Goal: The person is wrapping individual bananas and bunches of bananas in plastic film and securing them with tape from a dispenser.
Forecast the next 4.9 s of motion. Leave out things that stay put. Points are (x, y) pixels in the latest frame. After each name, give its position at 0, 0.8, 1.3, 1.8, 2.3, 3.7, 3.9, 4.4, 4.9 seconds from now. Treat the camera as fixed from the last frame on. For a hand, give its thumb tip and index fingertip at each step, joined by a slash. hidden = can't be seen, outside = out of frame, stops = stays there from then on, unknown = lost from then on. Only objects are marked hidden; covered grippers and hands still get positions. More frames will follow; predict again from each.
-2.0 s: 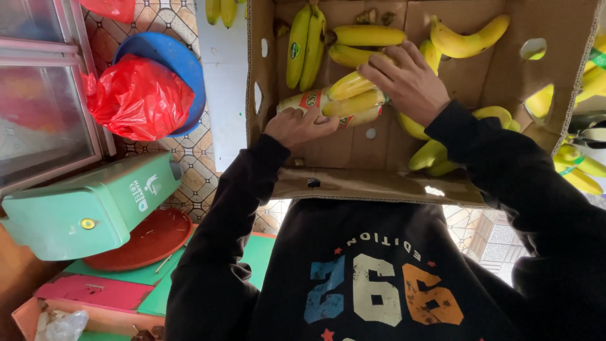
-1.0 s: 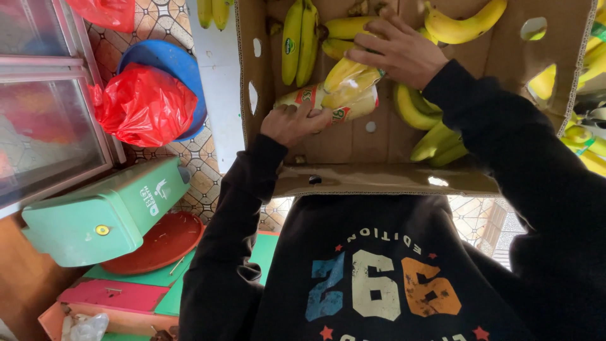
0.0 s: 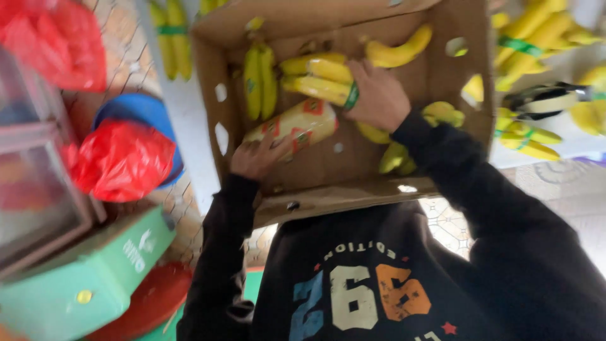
film-wrapped banana bunch with green tape: (329, 83) (376, 106) (343, 110) stops
roll of plastic film with red logos: (294, 129) (302, 133) (297, 135) (291, 135) (272, 121) hidden (282, 55) (195, 88) (265, 110)
green-handled utility knife: hidden (457, 180) (457, 180) (457, 180) hidden (420, 170) (366, 146) (343, 149) (283, 134)
left hand: (266, 140)/(293, 135) (270, 144)/(283, 137) (261, 143)/(273, 136) (264, 145)/(262, 136) (283, 125)/(283, 122) (331, 99)/(341, 103) (289, 59)/(305, 49) (181, 82)/(176, 75) (243, 101)/(258, 92)
right hand: (342, 108)/(347, 65) (387, 109)/(395, 109) (444, 140)/(450, 131) (473, 222)/(471, 215) (379, 234)/(376, 234) (427, 164)/(436, 159) (374, 149)/(373, 148) (349, 154)/(348, 144) (285, 155)/(271, 145)

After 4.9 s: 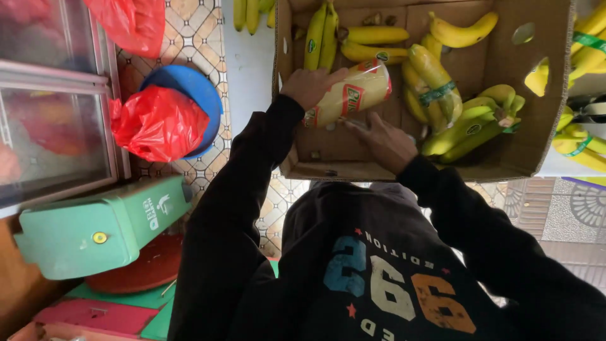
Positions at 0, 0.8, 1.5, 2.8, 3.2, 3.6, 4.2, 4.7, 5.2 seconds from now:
roll of plastic film with red logos: (347, 94) (368, 108) (365, 105) stops
green-handled utility knife: (358, 127) (352, 140) (379, 120) (379, 115) (402, 109) (422, 97) (362, 153) (334, 154) (336, 153)
left hand: (327, 80)/(344, 73) (342, 98)/(363, 88) (344, 94)/(364, 89) (342, 91)/(361, 88) (345, 93)/(361, 86) (339, 94)/(358, 86) (344, 92)/(362, 82) (348, 92)/(362, 81) (347, 85)/(360, 77)
right hand: (359, 138)/(346, 123) (357, 143)/(335, 130) (375, 125)/(364, 110) (376, 123)/(368, 105) (402, 116)/(394, 97) (423, 106)/(416, 89) (354, 138)/(350, 133) (338, 131)/(333, 132) (344, 133)/(339, 133)

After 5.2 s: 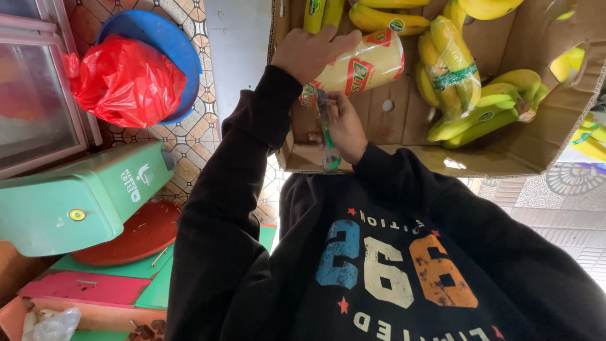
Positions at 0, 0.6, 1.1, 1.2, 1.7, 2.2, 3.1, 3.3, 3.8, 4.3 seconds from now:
film-wrapped banana bunch with green tape: (449, 68) (449, 68) (449, 68) (449, 68) (442, 53) (481, 104) (486, 148) (492, 150) (495, 150) (505, 155)
roll of plastic film with red logos: (355, 66) (354, 69) (355, 72) (358, 71) (363, 74) (368, 73) stops
green-handled utility knife: (327, 131) (338, 128) (388, 116) (406, 127) stops
left hand: (334, 40)/(353, 33) (317, 24)/(354, 11) (337, 56)/(365, 48) (336, 56)/(375, 49) (365, 81)/(380, 69) (374, 83)/(376, 72) (451, 152)/(457, 143) (471, 164)/(480, 153) (470, 181)/(473, 173) (498, 207)/(496, 199)
right hand: (331, 102)/(323, 101) (346, 98)/(339, 96) (388, 111)/(384, 102) (412, 81)/(415, 70) (430, 74)/(471, 40) (441, 109)/(478, 65) (468, 149)/(472, 149) (477, 141)/(485, 140) (475, 136)/(482, 143) (484, 139)/(486, 140)

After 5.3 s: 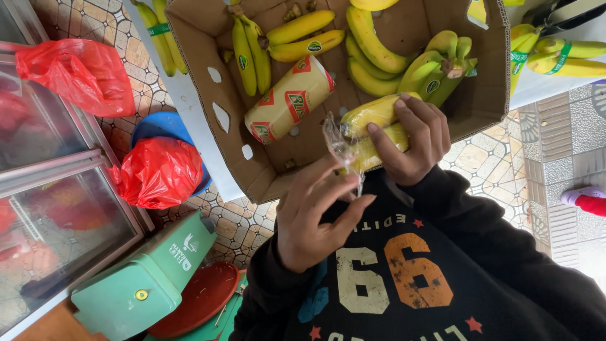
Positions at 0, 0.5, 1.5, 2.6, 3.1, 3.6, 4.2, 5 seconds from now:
film-wrapped banana bunch with green tape: (376, 131) (374, 131) (372, 142) (346, 164) (344, 165) (356, 150) (353, 144) (346, 131)
left hand: (367, 196)/(353, 173) (376, 179)/(377, 157) (328, 166)/(306, 142) (306, 132)/(294, 104) (314, 121)/(307, 94) (299, 152)/(305, 139) (303, 129)/(298, 119) (271, 106)/(277, 104)
right hand: (374, 122)/(363, 123) (376, 121)/(372, 124) (372, 130)/(361, 133) (341, 153)/(368, 137) (339, 164)/(341, 169) (333, 163)/(325, 159) (335, 155)/(320, 150) (332, 141)/(314, 134)

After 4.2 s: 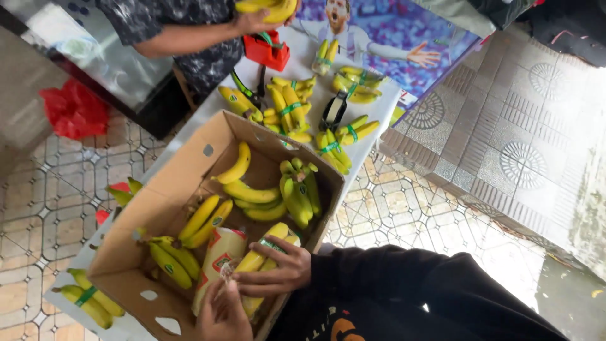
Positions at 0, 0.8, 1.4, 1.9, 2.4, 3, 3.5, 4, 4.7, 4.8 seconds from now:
film-wrapped banana bunch with green tape: (265, 265) (254, 261) (248, 253) (242, 252) (242, 256) (257, 280) (270, 285) (263, 284) (264, 277) (267, 276)
left hand: (229, 283)/(223, 279) (190, 285)/(199, 281) (221, 286)/(228, 282) (234, 288)/(234, 276) (232, 286)/(227, 286) (223, 280)/(220, 284) (230, 296)/(225, 258) (214, 289)/(216, 282) (222, 278)/(216, 265) (223, 273)/(223, 265)
right hand: (251, 282)/(237, 287) (248, 274)/(234, 280) (245, 270)/(234, 262) (240, 265)/(234, 249) (237, 250)/(230, 237) (252, 290)/(240, 252) (277, 302)/(254, 257) (261, 298)/(250, 267) (262, 289)/(254, 260) (266, 290)/(256, 260)

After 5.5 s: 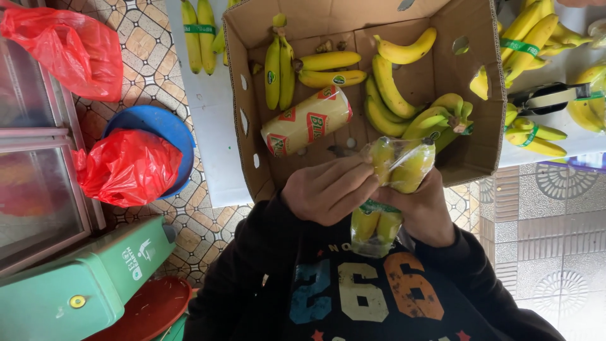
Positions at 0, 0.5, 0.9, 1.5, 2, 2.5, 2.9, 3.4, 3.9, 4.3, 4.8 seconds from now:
film-wrapped banana bunch with green tape: (390, 192) (390, 191) (410, 174) (413, 185) (399, 172) (402, 185) (387, 196) (366, 189) (329, 152) (351, 154) (347, 161)
left hand: (373, 181)/(379, 177) (401, 183)/(397, 142) (395, 206)/(405, 165) (385, 176)/(386, 163) (423, 188)/(418, 192) (415, 188)/(376, 108) (426, 193)/(398, 107) (360, 124)/(383, 126) (274, 103)/(295, 105) (285, 117)/(308, 118) (325, 120)/(329, 128)
right hand: (361, 193)/(380, 168) (365, 186)/(380, 159) (379, 166)/(397, 146) (385, 184)/(408, 148) (373, 180)/(386, 167) (383, 178)/(384, 162) (362, 198)/(375, 159) (344, 187)/(343, 156) (406, 150)/(352, 131) (327, 172)/(410, 121) (299, 190)/(384, 148)

